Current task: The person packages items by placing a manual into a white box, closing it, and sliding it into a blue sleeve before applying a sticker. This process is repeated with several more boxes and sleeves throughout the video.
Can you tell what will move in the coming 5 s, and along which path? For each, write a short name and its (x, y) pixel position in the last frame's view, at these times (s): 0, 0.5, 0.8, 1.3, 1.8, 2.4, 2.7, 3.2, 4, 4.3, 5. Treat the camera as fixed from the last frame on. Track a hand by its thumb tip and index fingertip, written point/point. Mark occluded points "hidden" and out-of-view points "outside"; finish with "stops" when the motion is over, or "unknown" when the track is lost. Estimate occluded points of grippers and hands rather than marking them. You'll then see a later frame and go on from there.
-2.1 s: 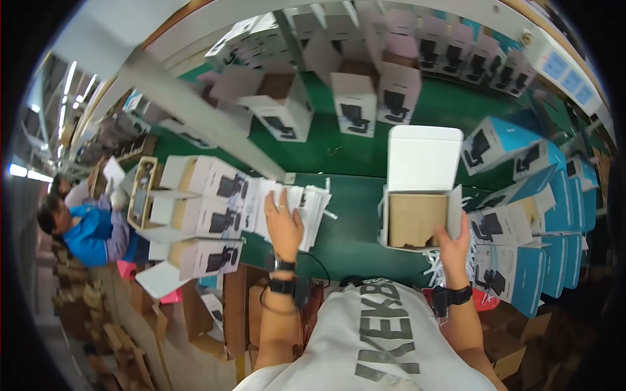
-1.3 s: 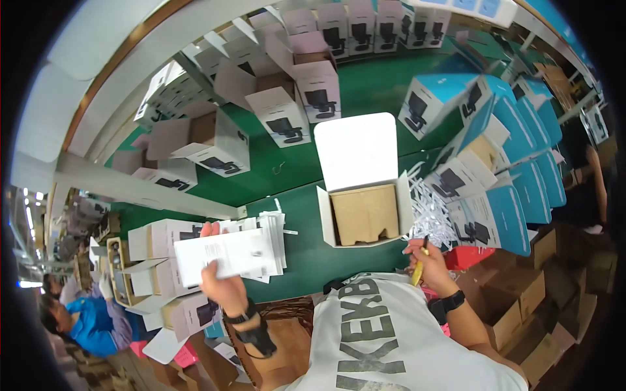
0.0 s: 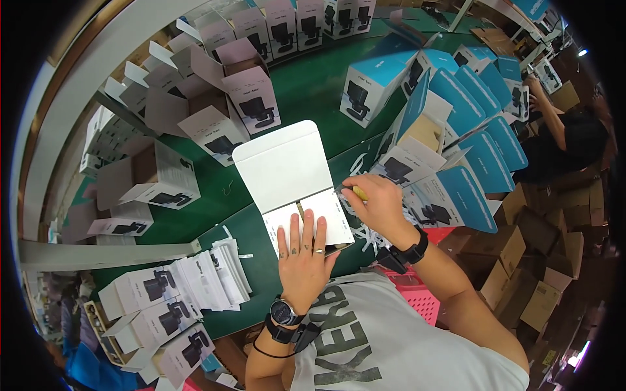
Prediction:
white product box with blue lid: (303, 217) (304, 217) (305, 217) (307, 217) (309, 217) (319, 221) stops
yellow utility knife: (358, 193) (361, 188) (357, 219) (363, 216) (355, 217) (349, 262) (353, 231) (357, 196) (374, 203) (371, 211) (342, 218)
right hand: (347, 193)/(350, 187) (349, 194)/(351, 186) (343, 223)/(349, 214) (337, 200)/(352, 201) (343, 219)/(346, 208) (357, 266)/(354, 260) (377, 214)/(375, 211) (357, 204)/(355, 201) (366, 204)/(368, 196) (357, 215)/(360, 206) (349, 226)/(345, 211)

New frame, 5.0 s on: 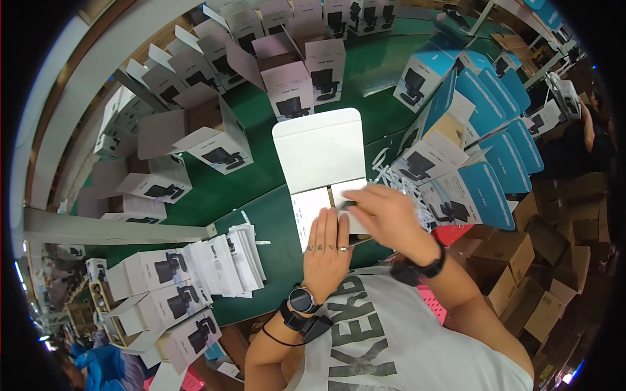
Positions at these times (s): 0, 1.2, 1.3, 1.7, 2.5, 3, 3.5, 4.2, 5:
white product box with blue lid: (328, 200) (307, 205) (306, 205) (307, 224) (294, 228) (291, 227) (292, 232) (291, 240) (282, 235)
yellow utility knife: (349, 204) (375, 173) (360, 148) (370, 242) (329, 204) (285, 251) (300, 247) hidden hidden
left hand: (348, 246)/(345, 219) (329, 250)/(325, 226) (328, 253)/(323, 228) (305, 262)/(300, 239) (298, 261)/(295, 250) (293, 263)/(291, 252) (294, 267)/(288, 251) (285, 272)/(272, 253) (273, 273)/(266, 256)
right hand: (356, 213)/(353, 197) (369, 171)/(368, 153) (346, 156)/(345, 136) (345, 252)/(340, 226) (279, 253)/(274, 247) (280, 266)/(270, 257) (298, 255)/(287, 246) (334, 253)/(338, 257) (321, 263)/(317, 250)

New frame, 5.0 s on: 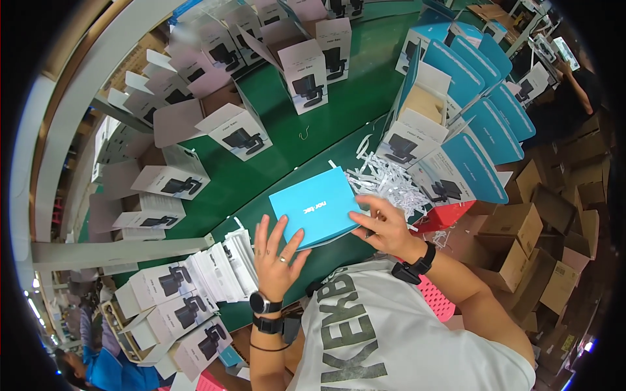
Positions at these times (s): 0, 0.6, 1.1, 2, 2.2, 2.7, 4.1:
white product box with blue lid: (316, 208) (303, 207) (297, 201) (299, 191) (317, 139) (372, 65) (372, 65)
white product box with blue lid: (303, 76) (303, 76) (303, 76) (303, 76) (303, 76) (323, 54) (314, 211)
left hand: (309, 252)/(303, 230) (326, 238)/(319, 198) (306, 239)/(301, 195) (289, 232)/(286, 183) (307, 169)/(299, 124) (344, 41)/(336, 30) (190, 302)/(160, 281)
right hand: (356, 231)/(352, 215) (337, 233)/(337, 220) (328, 221)/(327, 211) (319, 210)/(323, 193) (359, 204)/(360, 194) (392, 256)/(390, 252) (379, 232)/(374, 224)

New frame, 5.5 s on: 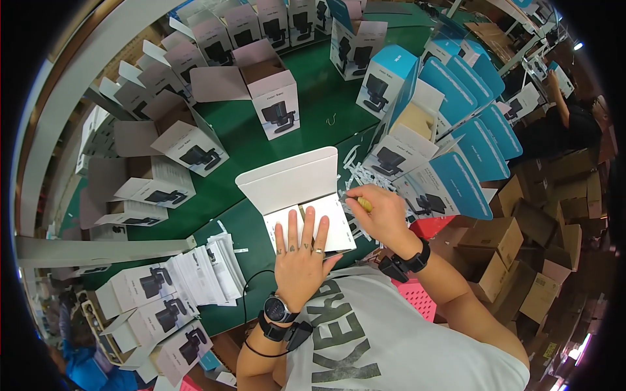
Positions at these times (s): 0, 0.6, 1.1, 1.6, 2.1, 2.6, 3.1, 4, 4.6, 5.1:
white product box with blue lid: (305, 220) (306, 216) (307, 199) (307, 194) (300, 206) (295, 226) (288, 234) (285, 231) (297, 236) (302, 221)
yellow utility knife: (362, 202) (386, 203) (294, 204) (279, 214) (387, 198) (356, 252) (330, 268) (282, 294) (394, 230) (361, 244)
left hand: (337, 259)/(323, 220) (329, 259)/(319, 223) (326, 246)/(325, 222) (324, 249)/(318, 236) (312, 249)/(310, 221) (302, 275)/(294, 248) (285, 274)/(283, 257) (284, 280)/(281, 259) (289, 275)/(263, 243) (298, 273)/(281, 253)
right hand: (351, 204)/(353, 197) (366, 204)/(369, 191) (301, 208)/(300, 201) (272, 224)/(271, 215) (373, 187)/(369, 157) (334, 261)/(332, 242) (259, 261)/(253, 256) (279, 287)/(256, 284) (386, 230)/(377, 203) (349, 240)/(340, 223)

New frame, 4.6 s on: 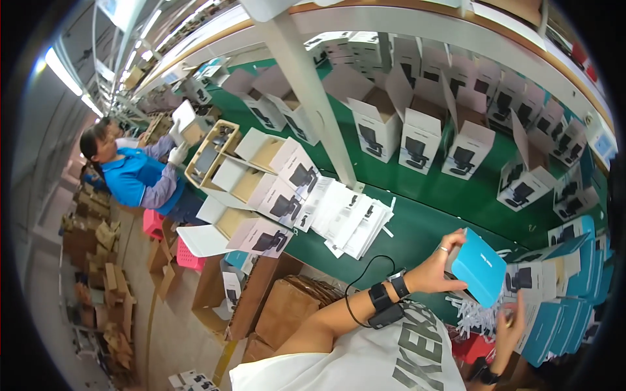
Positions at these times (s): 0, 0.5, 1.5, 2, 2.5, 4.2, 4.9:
white product box with blue lid: (476, 267) (475, 261) (483, 269) (513, 232) (555, 226) stops
white product box with blue lid: (525, 184) (525, 184) (525, 184) (525, 184) (525, 184) (525, 184) (429, 256)
yellow utility knife: (510, 318) (492, 308) (482, 311) hidden hidden (421, 348) (472, 310)
left hand: (465, 284)/(471, 251) (456, 288)/(468, 267) (468, 289)/(490, 251) (497, 248)/(515, 216) (551, 213)/(563, 206) (322, 206)/(315, 181) (412, 272)/(419, 232)
right hand: (506, 314)/(518, 294) (488, 299)/(497, 284) (477, 301)/(482, 293) (473, 314)/(473, 311) (450, 339)/(442, 337) (432, 333)/(432, 327) (461, 300)/(463, 294)

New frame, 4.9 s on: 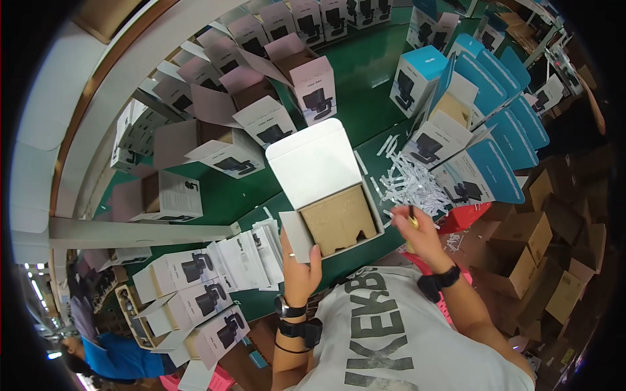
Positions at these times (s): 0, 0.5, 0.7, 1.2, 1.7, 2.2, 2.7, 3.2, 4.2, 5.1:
white product box with blue lid: (335, 213) (333, 213) (335, 214) (336, 214) (342, 212) (336, 197) (338, 203) (330, 218) (336, 216) (332, 222)
yellow utility knife: (413, 219) (386, 191) (385, 188) (379, 198) (363, 197) (301, 218) (376, 181) (371, 218) (305, 247) (431, 228)
left hand: (324, 253)/(293, 221) (361, 247)/(349, 212) (361, 247)/(349, 212) (362, 248)/(348, 214) (360, 246)/(351, 222) (355, 252)/(351, 235) (347, 249)/(342, 227) (336, 264)/(329, 239) (323, 265)/(319, 244) (303, 265)/(281, 242)
right hand: (393, 223)/(391, 216) (375, 193)/(376, 187) (377, 188)/(378, 183) (368, 204)/(369, 192) (370, 203)/(368, 191) (307, 224)/(306, 217) (362, 194)/(359, 179) (350, 223)/(349, 218) (299, 263)/(294, 252) (421, 224)/(421, 206)

